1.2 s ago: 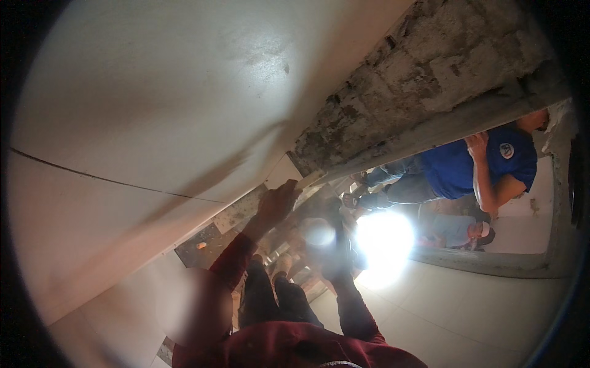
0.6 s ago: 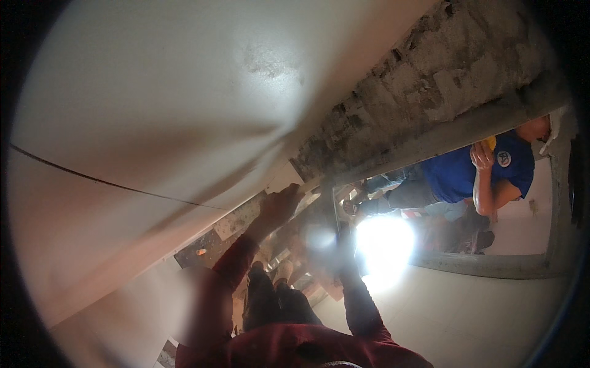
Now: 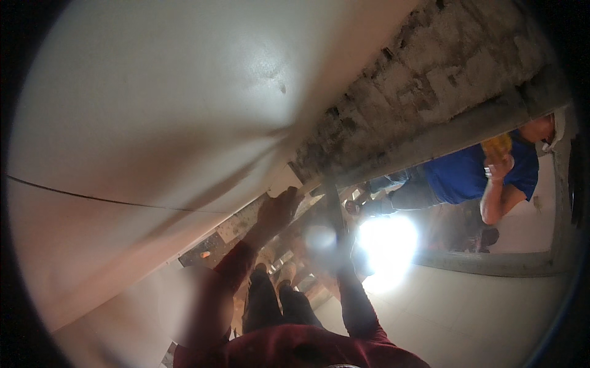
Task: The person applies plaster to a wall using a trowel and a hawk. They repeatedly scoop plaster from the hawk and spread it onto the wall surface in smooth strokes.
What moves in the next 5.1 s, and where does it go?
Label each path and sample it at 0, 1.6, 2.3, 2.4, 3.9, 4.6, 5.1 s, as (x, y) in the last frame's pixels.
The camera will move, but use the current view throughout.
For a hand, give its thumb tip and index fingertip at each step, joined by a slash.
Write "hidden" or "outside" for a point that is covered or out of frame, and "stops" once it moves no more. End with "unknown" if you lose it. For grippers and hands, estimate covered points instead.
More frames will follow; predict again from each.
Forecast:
pale flat chisel-like tool: (305, 189) (309, 187) (309, 185) (310, 185) (309, 177) (306, 175) (309, 190)
dark long-handled hammer: (334, 202) (338, 211) (339, 231) (340, 232) (335, 193) (342, 232) (342, 240)
left hand: (302, 198)/(293, 196) (306, 197)/(295, 194) (304, 196)/(298, 191) (306, 197)/(299, 192) (307, 188)/(297, 186) (304, 186)/(296, 186) (304, 200)/(300, 190)
right hand: (321, 240)/(329, 228) (331, 218)/(348, 209) (322, 245)/(323, 239) (323, 244)/(325, 237) (317, 221)/(320, 213) (323, 251)/(326, 243) (313, 263)/(317, 255)

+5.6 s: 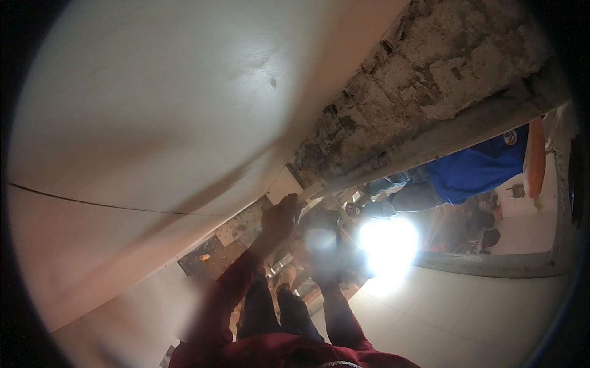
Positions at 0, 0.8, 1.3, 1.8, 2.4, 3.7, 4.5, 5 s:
pale flat chisel-like tool: (307, 193) (300, 183) (310, 174) (308, 165) (305, 163) (316, 160) (293, 172) (301, 195)
dark long-handled hammer: (328, 235) (327, 229) (347, 209) (348, 204) (343, 192) (354, 189) (355, 221) (329, 240)
left hand: (304, 205)/(294, 201) (290, 201)/(289, 197) (292, 189)/(296, 177) (290, 180)/(296, 172) (290, 180)/(295, 171) (304, 179)/(304, 173) (286, 188)/(290, 192) (297, 205)/(290, 201)
right hand: (314, 254)/(319, 245) (312, 254)/(319, 242) (336, 219)/(344, 200) (342, 197)/(341, 196) (334, 195)/(335, 193) (348, 190)/(349, 188) (343, 248)/(347, 238) (309, 266)/(314, 256)

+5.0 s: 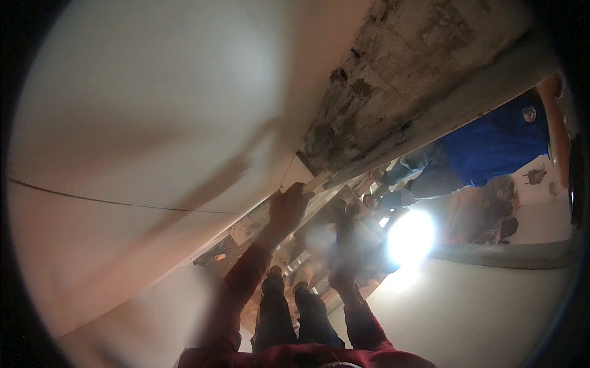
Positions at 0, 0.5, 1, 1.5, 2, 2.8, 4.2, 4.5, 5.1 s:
pale flat chisel-like tool: (313, 183) (307, 183) (308, 179) (315, 200) (311, 192) (312, 193) (322, 144) (322, 141) (328, 142)
dark long-handled hammer: (347, 232) (338, 217) hidden hidden hidden hidden (354, 143) (357, 143) (362, 145)
left hand: (309, 195)/(302, 190) (304, 192)/(294, 186) (303, 193)/(292, 193) (307, 211)/(297, 207) (309, 202)/(297, 199) (304, 207)/(297, 204) (321, 155)/(312, 152) (319, 150)/(309, 149) (323, 149)/(311, 149)
right hand: (326, 263)/(331, 251) (312, 232)/(324, 220) unknown

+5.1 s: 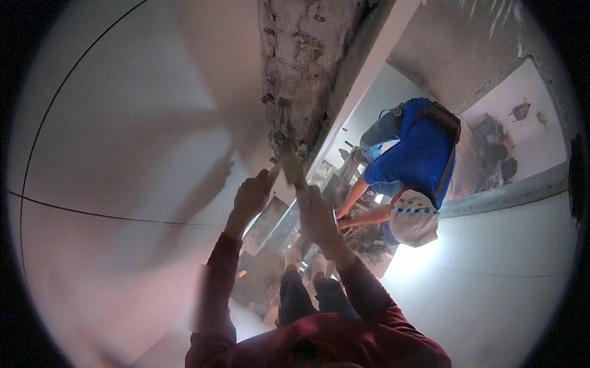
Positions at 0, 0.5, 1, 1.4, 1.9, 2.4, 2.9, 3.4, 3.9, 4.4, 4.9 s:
pale flat chisel-like tool: (275, 171) (269, 168) (274, 166) (274, 167) (277, 155) (270, 162) (266, 163) (265, 169) (279, 172) (279, 174) (278, 177)
dark long-handled hammer: (294, 173) (284, 178) (295, 228) (288, 218) (300, 218) (301, 220) (311, 224) (316, 232) (317, 228) (297, 190) (303, 184)
left hand: (272, 178)/(264, 180) (267, 175)/(262, 175) (272, 174)/(272, 182) (271, 177)/(268, 182) (271, 171)/(265, 167) (265, 174)/(264, 168) (261, 181)/(260, 173) (263, 183)/(261, 179) (280, 185)/(274, 184) (280, 182)/(272, 187) (279, 184)/(271, 191)
right hand: (295, 198)/(304, 194) (291, 202)/(297, 202) (300, 246)/(305, 243) (294, 235)/(299, 236) (302, 238)/(308, 236) (304, 240)/(308, 237) (312, 242)/(315, 239) (318, 244)/(320, 245) (317, 248)/(316, 243) (299, 211)/(304, 199) (300, 213)/(303, 201)

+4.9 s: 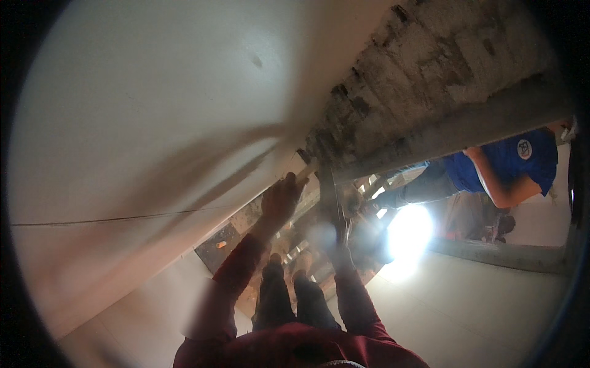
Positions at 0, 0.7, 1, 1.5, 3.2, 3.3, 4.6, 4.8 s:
pale flat chisel-like tool: (305, 173) (311, 194) (314, 195) (313, 194) (308, 188) (306, 189) (312, 179) (315, 177)
dark long-handled hammer: (327, 189) (337, 227) (337, 236) (332, 218) (326, 204) (324, 204) (334, 218) (332, 203)
left hand: (305, 182)/(291, 187) (309, 203)/(297, 202) (311, 203)/(297, 202) (309, 203)/(296, 201) (307, 199)/(293, 201) (306, 200)/(292, 201) (310, 190)/(295, 191) (308, 187)/(296, 186)
right hand: (316, 221)/(321, 207) (319, 253)/(323, 245) (321, 261)/(325, 258) (313, 237)/(316, 231) (314, 233)/(322, 223) (314, 232)/(320, 223) (319, 228)/(324, 222) (315, 224)/(320, 215)

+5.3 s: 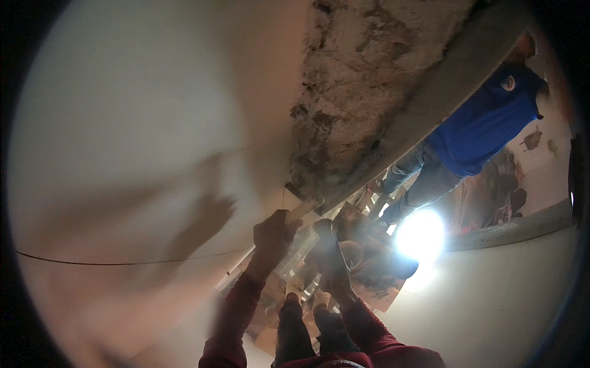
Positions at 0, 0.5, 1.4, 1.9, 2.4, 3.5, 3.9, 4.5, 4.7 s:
pale flat chisel-like tool: (301, 210) (315, 198) (315, 192) (311, 189) (308, 188) (313, 178) (314, 180) (310, 173) (318, 166)
dark long-handled hammer: (330, 247) (343, 255) (354, 243) (334, 235) (339, 211) (348, 218) (358, 218) (337, 199) (358, 214)
left hand: (302, 220)/(288, 216) (310, 210)/(293, 207) (311, 205)/(296, 202) (309, 201)/(293, 199) (311, 201)/(292, 196) (311, 193)/(289, 186) (312, 195)/(292, 195) (313, 187)/(291, 186) (315, 182)/(292, 183)
right hand: (315, 266)/(321, 251) (317, 272)/(326, 253) (328, 260)/(342, 243) (329, 261)/(340, 243) (334, 248)/(342, 232) (328, 238)/(333, 225) (342, 255)/(345, 244) (339, 233)/(343, 216) (344, 233)/(348, 218)

